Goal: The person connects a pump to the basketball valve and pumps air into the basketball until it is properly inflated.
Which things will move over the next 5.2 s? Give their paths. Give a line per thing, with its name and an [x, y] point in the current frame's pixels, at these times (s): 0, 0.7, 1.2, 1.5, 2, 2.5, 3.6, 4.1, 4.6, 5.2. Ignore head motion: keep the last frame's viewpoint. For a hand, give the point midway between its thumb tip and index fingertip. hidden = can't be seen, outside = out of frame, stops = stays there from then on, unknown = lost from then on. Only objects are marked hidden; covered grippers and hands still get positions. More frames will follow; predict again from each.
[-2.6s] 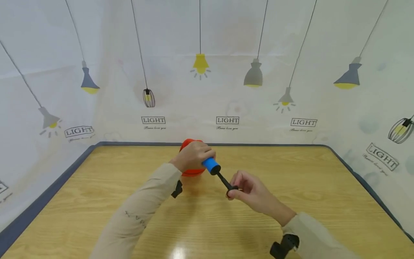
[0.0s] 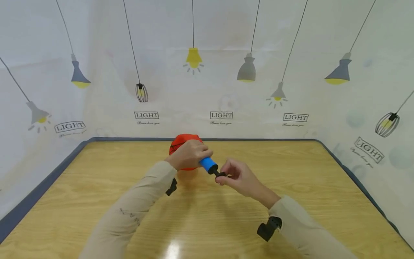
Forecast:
orange mini basketball: [186, 151] [188, 151] [181, 150] [183, 150] [189, 150] [177, 150] [188, 147] [182, 146] [172, 144] [177, 149]
blue hand pump with black plunger: [207, 163] [205, 159] [205, 160] [205, 158] [206, 159] [200, 157] [206, 157] [204, 156] [196, 154] [202, 155]
left hand: [209, 155] [209, 153] [207, 155] [206, 152] [209, 153] [204, 153] [209, 152] [207, 151] [200, 150] [205, 153]
right hand: [219, 176] [219, 171] [225, 179] [219, 168] [222, 172] [234, 184] [219, 168] [221, 171] [230, 181] [227, 177]

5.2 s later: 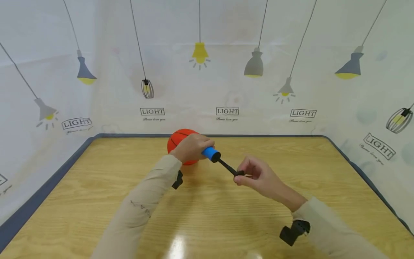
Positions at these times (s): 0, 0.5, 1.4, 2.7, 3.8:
orange mini basketball: [184, 146] [197, 148] [194, 146] [193, 145] [182, 145]
blue hand pump with black plunger: [210, 153] [215, 156] [219, 161] [213, 152] [206, 153]
right hand: [236, 175] [228, 167] [235, 176] [228, 163] [239, 179]

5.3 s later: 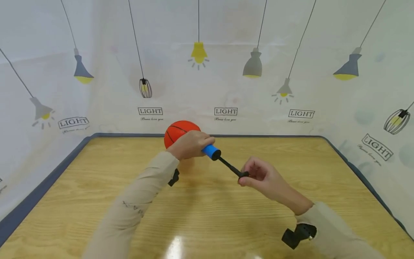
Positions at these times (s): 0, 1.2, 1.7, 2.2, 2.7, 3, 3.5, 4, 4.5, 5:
orange mini basketball: [182, 137] [192, 142] [182, 142] [183, 145] [192, 145] [181, 147] [192, 142] [182, 144] [186, 142] [181, 151]
blue hand pump with black plunger: [209, 150] [215, 161] [214, 159] [209, 156] [211, 166] [204, 158] [213, 165] stops
left hand: [211, 147] [217, 155] [214, 153] [210, 153] [214, 161] [208, 154] [216, 158] [211, 157] [215, 154] [213, 158]
right hand: [240, 176] [228, 174] [242, 178] [239, 181] [224, 178] [237, 184] [228, 177] [245, 189] [228, 172] [241, 183]

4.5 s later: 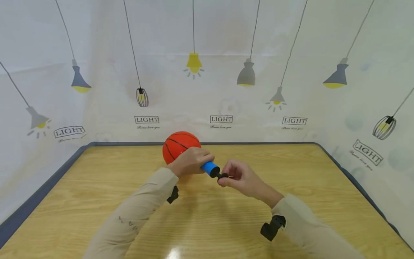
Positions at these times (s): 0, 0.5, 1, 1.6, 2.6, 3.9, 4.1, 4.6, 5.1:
orange mini basketball: [182, 149] [177, 158] [179, 157] [183, 153] [178, 157] [185, 159] [178, 156] [180, 162] [173, 155]
blue hand pump with black plunger: [209, 167] [207, 169] [206, 171] [209, 174] [204, 167] [207, 172] [207, 171] [208, 171] [198, 165]
right hand: [223, 178] [235, 188] [231, 191] [224, 184] [227, 183] [223, 183] [223, 181] [229, 183] [233, 187]

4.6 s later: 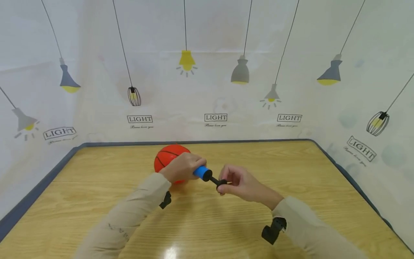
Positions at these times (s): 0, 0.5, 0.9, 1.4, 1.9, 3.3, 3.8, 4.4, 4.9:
orange mini basketball: [173, 163] [166, 155] [176, 157] [174, 158] [172, 152] [173, 156] [162, 157] [167, 160] [170, 158]
blue hand pump with black plunger: [201, 171] [191, 165] [201, 169] [204, 174] [198, 166] [201, 172] [194, 172] [200, 174] [204, 178]
right hand: [222, 183] [226, 187] [217, 178] [220, 184] [228, 186] [221, 183] [234, 195] [217, 183] [216, 175]

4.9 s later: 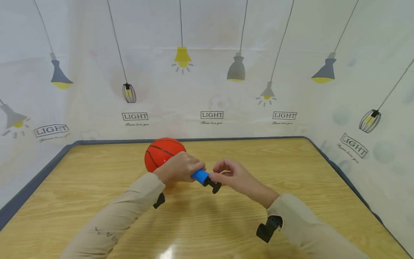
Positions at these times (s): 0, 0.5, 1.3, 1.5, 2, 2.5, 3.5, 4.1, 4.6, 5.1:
orange mini basketball: [166, 156] [170, 158] [176, 158] [183, 156] [183, 155] [181, 149] [193, 155] stops
blue hand pump with black plunger: [200, 176] [204, 180] [207, 175] [206, 173] [204, 176] [205, 178] [208, 185] [210, 183] [213, 184] [215, 187]
left hand: [203, 169] [204, 171] [204, 167] [188, 158] [183, 153] [184, 151] [197, 156] [202, 153] stops
right hand: [213, 172] [205, 177] [211, 174] [212, 174] [210, 176] [211, 181] [202, 170] [204, 169] [206, 172] [208, 176]

